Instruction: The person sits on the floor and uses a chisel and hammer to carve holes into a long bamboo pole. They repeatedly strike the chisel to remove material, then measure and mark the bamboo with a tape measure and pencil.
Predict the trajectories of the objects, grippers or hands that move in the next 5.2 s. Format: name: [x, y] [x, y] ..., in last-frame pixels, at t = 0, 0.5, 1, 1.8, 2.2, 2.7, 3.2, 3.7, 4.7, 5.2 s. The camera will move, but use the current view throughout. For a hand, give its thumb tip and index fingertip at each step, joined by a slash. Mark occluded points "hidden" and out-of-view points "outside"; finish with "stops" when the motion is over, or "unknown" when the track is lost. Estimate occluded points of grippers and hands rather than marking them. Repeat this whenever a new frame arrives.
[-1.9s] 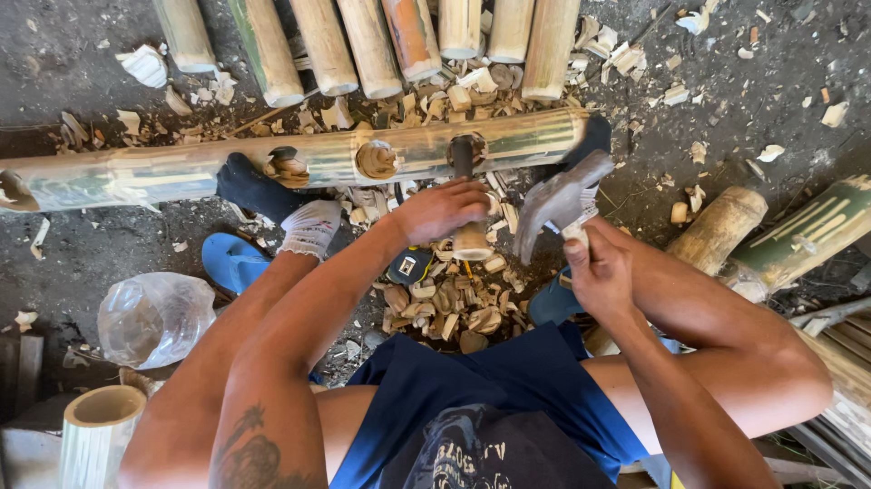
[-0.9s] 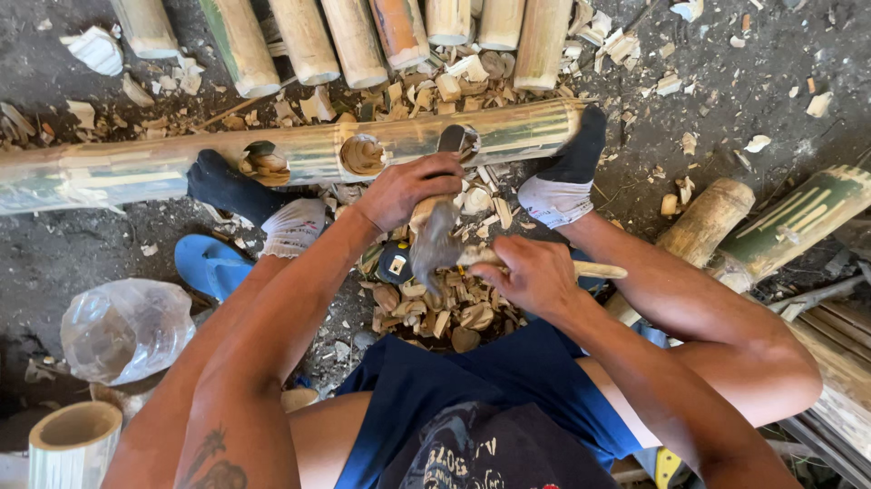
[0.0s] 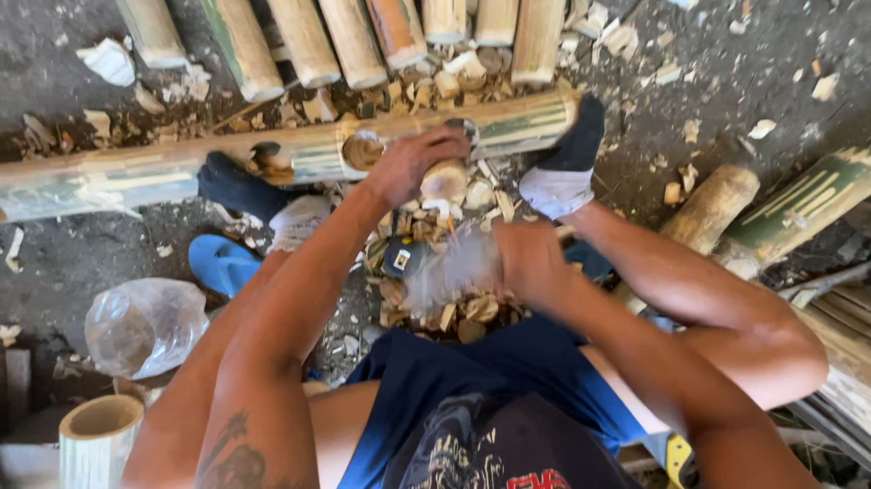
claw hammer with wooden handle: [487, 258] [487, 176] [590, 213] [560, 253] [507, 213] [542, 179] [557, 161] [491, 136] [575, 178] [576, 188]
chisel with wooden handle: [449, 163] [472, 172] [494, 180] [497, 172] [463, 153] [457, 130] [460, 111] [440, 99] [388, 110] [448, 145]
left hand: [443, 182]/[468, 158] [472, 176]/[480, 136] [481, 215]/[512, 193] [503, 203]/[523, 180] [483, 188]/[500, 162] [476, 160]/[487, 124] [469, 134]/[469, 88] [454, 136]/[434, 79] [427, 119]/[419, 104] [464, 158]/[470, 132]
right hand: [452, 284]/[491, 253] [486, 193]/[499, 176] [584, 226]/[566, 222] [531, 244]/[540, 238] [504, 228]/[524, 227] [534, 193]/[534, 174] [529, 147]/[516, 137] [493, 148]/[507, 138] [579, 195]/[566, 195] [580, 214]/[562, 204]

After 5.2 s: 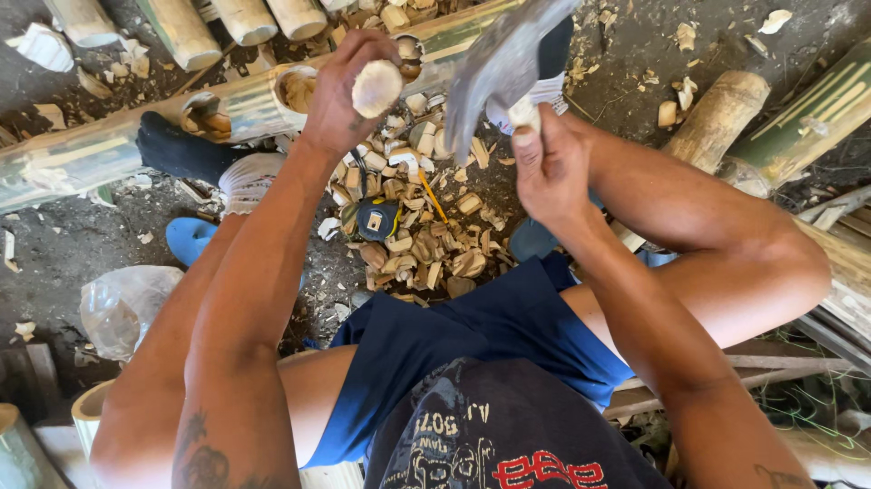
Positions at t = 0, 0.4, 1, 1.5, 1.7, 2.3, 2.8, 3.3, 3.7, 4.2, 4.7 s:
claw hammer with wooden handle: [521, 109] [455, 96] [431, 25] outside [448, 7] outside [517, 86] [473, 170] [436, 212] [456, 92] [493, 138]
chisel with wooden handle: [381, 79] [381, 58] [381, 29] [381, 8] [381, 4] outside [396, 126] [394, 104] [392, 92] [357, 51] [321, 11]
left hand: [404, 93]/[399, 59] [404, 61]/[397, 20] [415, 53]/outside [411, 39]/outside [416, 53]/outside [408, 23]/outside [393, 145]/[429, 136] [392, 120]/[422, 114] [409, 114]/[421, 87] [422, 85]/[432, 57] outside
right hand: [524, 139]/[512, 130] [457, 108]/[468, 109] [424, 41]/[443, 52] [481, 7]/[486, 7] [423, 21]/[423, 10] outside [503, 102]/[520, 121] [456, 188]/[488, 178] [404, 204]/[439, 175] [446, 107]/[468, 102] [483, 150]/[497, 153]

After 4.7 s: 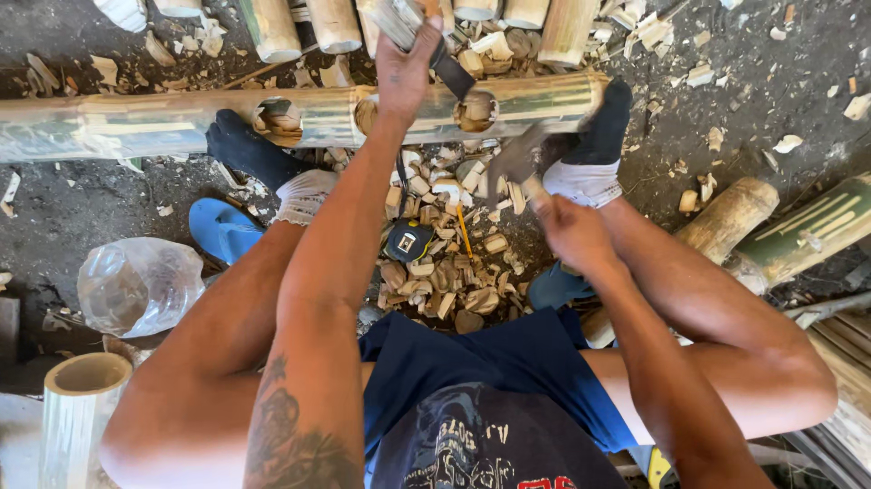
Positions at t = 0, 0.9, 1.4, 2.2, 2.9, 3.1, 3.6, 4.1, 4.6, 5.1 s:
claw hammer with wooden handle: [536, 190] [509, 236] [509, 236] [509, 236] [509, 236] [509, 236] [509, 236] [509, 236] [509, 241] [642, 210]
chisel with wooden handle: [425, 48] [432, 194] [431, 186] [428, 188] stops
short tan bamboo tube: [569, 30] [569, 30] [569, 30] outside [591, 11] [592, 4] [594, 7] [535, 50] [501, 51] [556, 78]
left hand: [443, 27]/[432, 12] [439, 208]/[432, 182] [441, 192]/[433, 175] [481, 118]/[482, 117] [488, 117]/[493, 107] [479, 119]/[490, 109] [448, 37]/[441, 12] outside [512, 38]/outside [560, 115]/outside
right hand: [536, 202]/[544, 206] [486, 114]/[474, 111] [478, 109]/[471, 70] [543, 44]/[605, 17] [575, 75]/[587, 62] [577, 73]/[586, 61] [579, 80]/[585, 66] [528, 194]/[550, 141] [501, 245]/[499, 227] [605, 202]/[611, 187]

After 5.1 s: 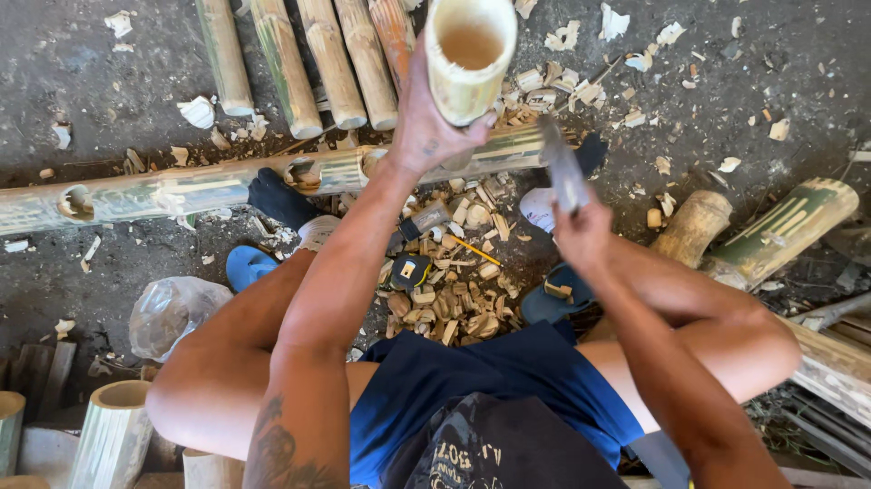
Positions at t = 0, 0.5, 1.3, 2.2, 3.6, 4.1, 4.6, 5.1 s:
claw hammer with wooden handle: [569, 183] [551, 108] [544, 214] [562, 200] stops
short tan bamboo tube: [465, 75] [476, 92] [478, 76] [482, 57] [482, 47] [474, 182] [467, 203] [475, 183]
yellow pencil: [475, 250] [475, 250] [475, 250] [469, 243] [507, 170] [518, 132] [454, 128] [490, 132]
left hand: [491, 118]/[433, 29] [513, 118]/[454, 16] [516, 98]/[473, 22] [519, 96]/[472, 28] [518, 93]/[470, 21] [512, 298]/[514, 239] [510, 298]/[519, 272] [511, 278]/[512, 249]
right hand: [557, 201]/[559, 188] [579, 144]/[589, 109] [521, 217]/[531, 211] [483, 264]/[478, 243] [489, 165]/[490, 172] [501, 133]/[501, 138] [443, 141]/[450, 144] [474, 137]/[479, 143]

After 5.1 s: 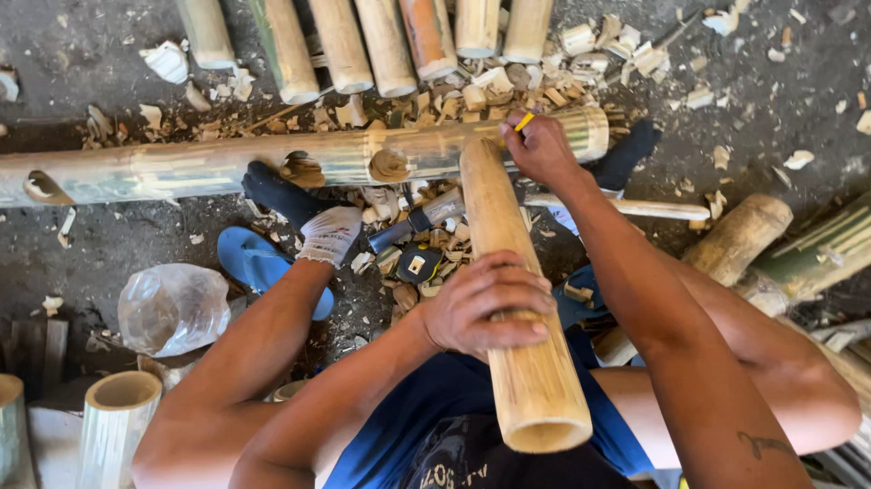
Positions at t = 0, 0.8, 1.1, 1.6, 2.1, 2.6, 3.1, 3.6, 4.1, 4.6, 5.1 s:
claw hammer with wooden handle: [606, 205] [606, 205] [606, 205] [606, 205] [606, 205] [589, 224] [614, 144] [606, 207] [574, 249] [550, 253] [519, 248]
chisel with wooden handle: [421, 219] [421, 219] [421, 219] [421, 219] [437, 201] [398, 173] [443, 117] [504, 169] [492, 185] [488, 170] [481, 174]
short tan bamboo tube: [517, 292] [598, 236] [846, 152] [605, 7] [563, 43] stops
yellow pencil: [523, 122] [557, 152] [585, 110] [630, 40] [507, 189] [484, 258] stops
left hand: [541, 349]/[549, 330] [556, 203]/[538, 128] [732, 169]/[711, 50] [468, 205]/[461, 192] [437, 221]/[436, 182] [401, 148]/[386, 118] [477, 89]/[453, 58] [523, 220]/[554, 176] [497, 232]/[541, 209] [503, 228]/[526, 192] [488, 227]/[511, 200]
right hand: [502, 126]/[507, 132] [521, 144]/[530, 136] [515, 175]/[557, 148] [582, 32]/[620, 41] [502, 190]/[500, 181] [535, 230]/[544, 197] [589, 156]/[594, 163] [587, 210]/[598, 199] [552, 253]/[562, 240] [537, 262]/[543, 253] [509, 269]/[524, 253]

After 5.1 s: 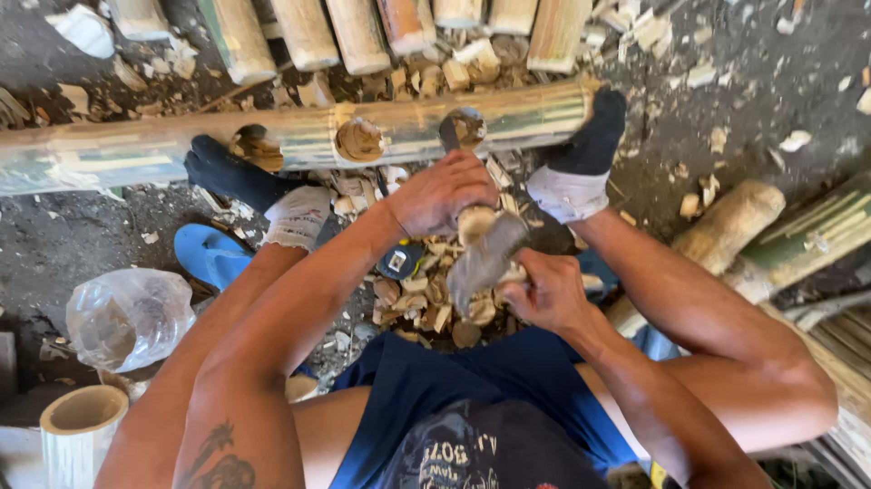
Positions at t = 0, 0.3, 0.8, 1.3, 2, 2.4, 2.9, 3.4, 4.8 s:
claw hammer with wooden handle: [509, 272] [493, 255] [510, 271] [500, 293] [488, 236] [481, 225] [490, 255] [464, 273] [527, 270]
chisel with wooden handle: [465, 183] [458, 171] [464, 183] [459, 187] [452, 157] [446, 145] [460, 173] [427, 160] [478, 174]
left hand: [472, 227]/[498, 203] [468, 212]/[486, 188] [464, 234]/[494, 224] [440, 236]/[488, 217] [465, 200]/[482, 178] [458, 191]/[476, 164] [452, 210]/[460, 210] [424, 183]/[442, 177] [474, 200]/[509, 198]
right hand: [497, 281]/[512, 262] [484, 263]/[508, 259] [495, 288]/[511, 270] [483, 306]/[510, 286] [466, 257]/[496, 248] [465, 246]/[497, 245] [473, 270]/[498, 252] [458, 295]/[489, 279] [510, 284]/[528, 266]

